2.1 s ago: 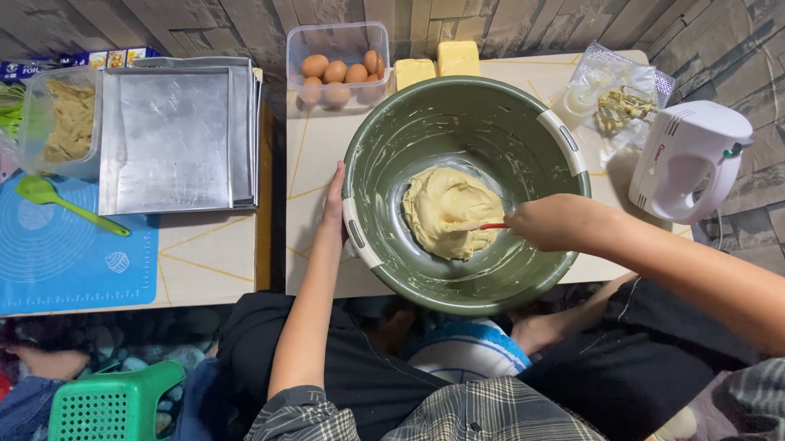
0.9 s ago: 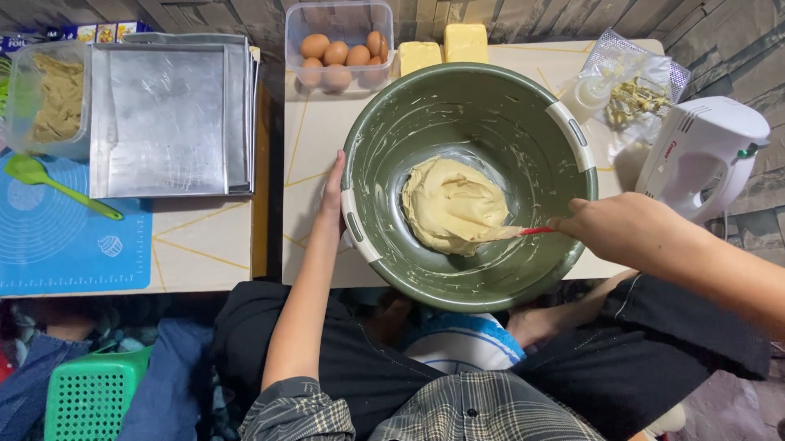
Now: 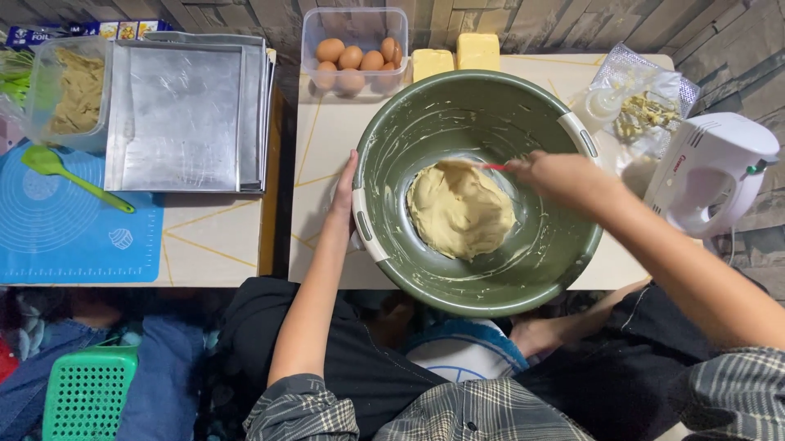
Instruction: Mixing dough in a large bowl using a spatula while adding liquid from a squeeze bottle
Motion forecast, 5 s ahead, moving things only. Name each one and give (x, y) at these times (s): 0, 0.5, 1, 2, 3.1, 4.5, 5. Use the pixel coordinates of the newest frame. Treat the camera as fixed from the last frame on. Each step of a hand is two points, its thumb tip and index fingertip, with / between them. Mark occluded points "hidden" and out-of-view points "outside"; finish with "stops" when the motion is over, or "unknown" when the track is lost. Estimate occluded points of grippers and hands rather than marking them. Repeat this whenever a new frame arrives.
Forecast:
large green mixing bowl: (478, 194) (478, 192) (477, 195) (471, 151) stops
red spatula: (488, 167) (513, 195) (497, 220) (477, 182) (474, 197) (469, 141) (491, 185)
left hand: (355, 145)/(377, 142) (358, 141)/(379, 140) (358, 143)/(378, 143) (362, 152)/(360, 155) (362, 153)/(354, 153) (361, 170)/(355, 166) (363, 166)/(356, 157)
right hand: (548, 181)/(517, 173) (563, 202)/(550, 197) (564, 223)/(522, 212) (531, 200)/(501, 180) (506, 210)/(491, 202) (525, 153)/(495, 139) (546, 191)/(521, 185)

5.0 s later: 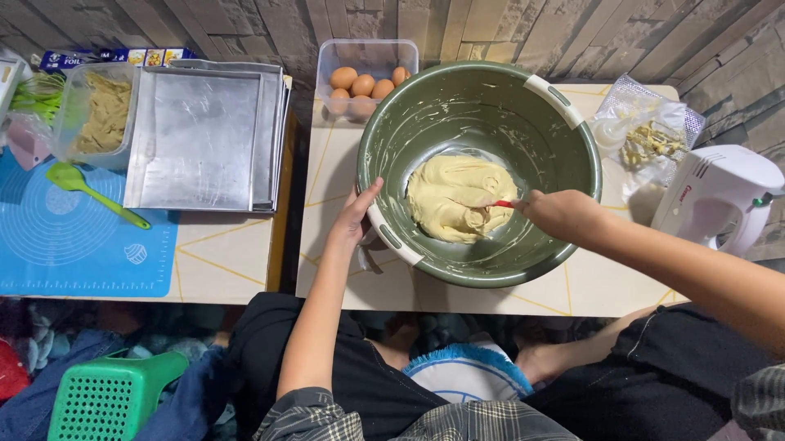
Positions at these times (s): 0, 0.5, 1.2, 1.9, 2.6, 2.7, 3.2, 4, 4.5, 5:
red spatula: (499, 205) (562, 164) (461, 188) (569, 165) (553, 189) (550, 186) (510, 141) (476, 113) (442, 132) (422, 165)
right hand: (554, 211)/(529, 205) (597, 168)/(593, 182) (490, 205)/(480, 196) (612, 176)/(595, 171) (578, 202)/(593, 197) (578, 202)/(585, 190) (529, 142)/(533, 135) (477, 73)/(501, 97) (443, 105)/(456, 119) (438, 151)/(438, 153)

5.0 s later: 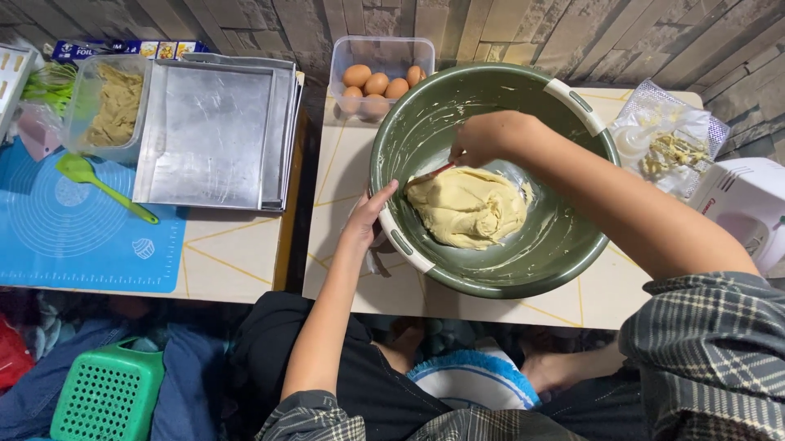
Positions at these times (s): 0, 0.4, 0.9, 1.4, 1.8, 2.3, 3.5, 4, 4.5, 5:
red spatula: (438, 172) (444, 174) (461, 213) (461, 213) (461, 213) (461, 213) (459, 176) (508, 215) (568, 251) (486, 250)
right hand: (456, 159)/(455, 161) (464, 164)/(470, 167) (472, 186)/(469, 185) (455, 186)/(454, 181) (480, 159)/(484, 154) (651, 32)/(659, 34) (494, 183)/(491, 172) (575, 236)/(539, 222) (615, 260)/(594, 247) (531, 252)/(525, 252)

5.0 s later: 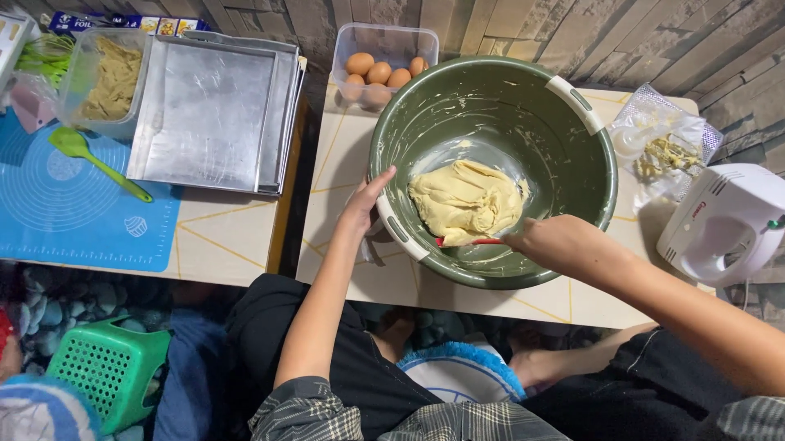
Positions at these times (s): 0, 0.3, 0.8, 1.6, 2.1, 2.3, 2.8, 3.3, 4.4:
large green mixing bowl: (493, 173) (493, 171) (494, 172) (498, 172) (508, 178) stops
red spatula: (483, 241) (459, 228) (430, 193) (485, 160) (559, 172) (537, 171) (492, 171) (472, 192) (589, 237)
left hand: (388, 172)/(377, 168) (390, 170)/(382, 167) (387, 172)/(378, 171) (400, 167)/(383, 166) (413, 172)/(374, 169) stops
right hand: (528, 245)/(522, 245) (498, 234)/(487, 235) (456, 203)/(453, 209) (524, 153)/(527, 156) (609, 183)/(602, 173) (571, 189)/(584, 186) (528, 189)/(530, 184) (519, 214)/(502, 202) (663, 258)/(647, 242)

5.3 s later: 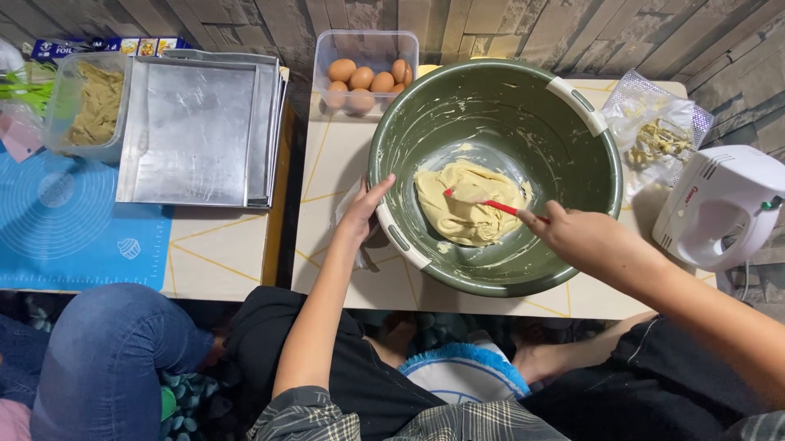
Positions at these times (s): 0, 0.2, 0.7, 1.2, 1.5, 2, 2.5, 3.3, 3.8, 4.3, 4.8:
red spatula: (495, 205) (496, 216) (569, 217) (566, 215) (553, 199) (504, 157) (474, 180) (573, 213) (551, 214) (512, 154) (497, 139)
left hand: (396, 176)/(373, 170) (397, 174)/(368, 171) (395, 174)/(361, 175) (394, 175)/(372, 167) (390, 176)/(369, 169) (379, 182)/(368, 171) (381, 182)/(371, 172) (394, 178)/(359, 176) (385, 181)/(367, 173) (386, 180)/(364, 174) (393, 176)/(362, 175)
right hand: (572, 230)/(526, 214) (559, 247)/(525, 229) (646, 236)/(615, 215) (600, 226)/(591, 207) (579, 212)/(587, 199) (526, 169)/(534, 156) (542, 199)/(513, 186) (671, 225)/(612, 211) (611, 232)/(600, 238) (559, 166)/(553, 165) (534, 146)/(538, 148)

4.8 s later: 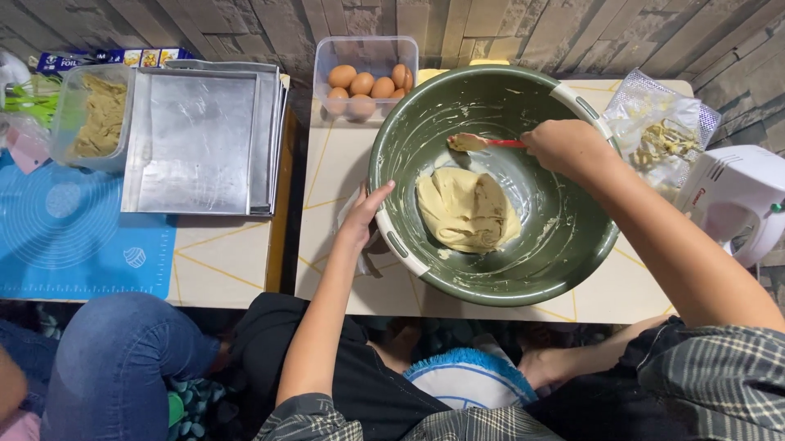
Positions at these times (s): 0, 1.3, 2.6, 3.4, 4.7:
red spatula: (499, 143) (569, 205) (441, 216) (505, 177) (476, 217)
right hand: (537, 150)/(541, 151) (652, 204)/(604, 190) (479, 220)/(472, 222) (559, 172)/(533, 169) (540, 235)/(504, 219)

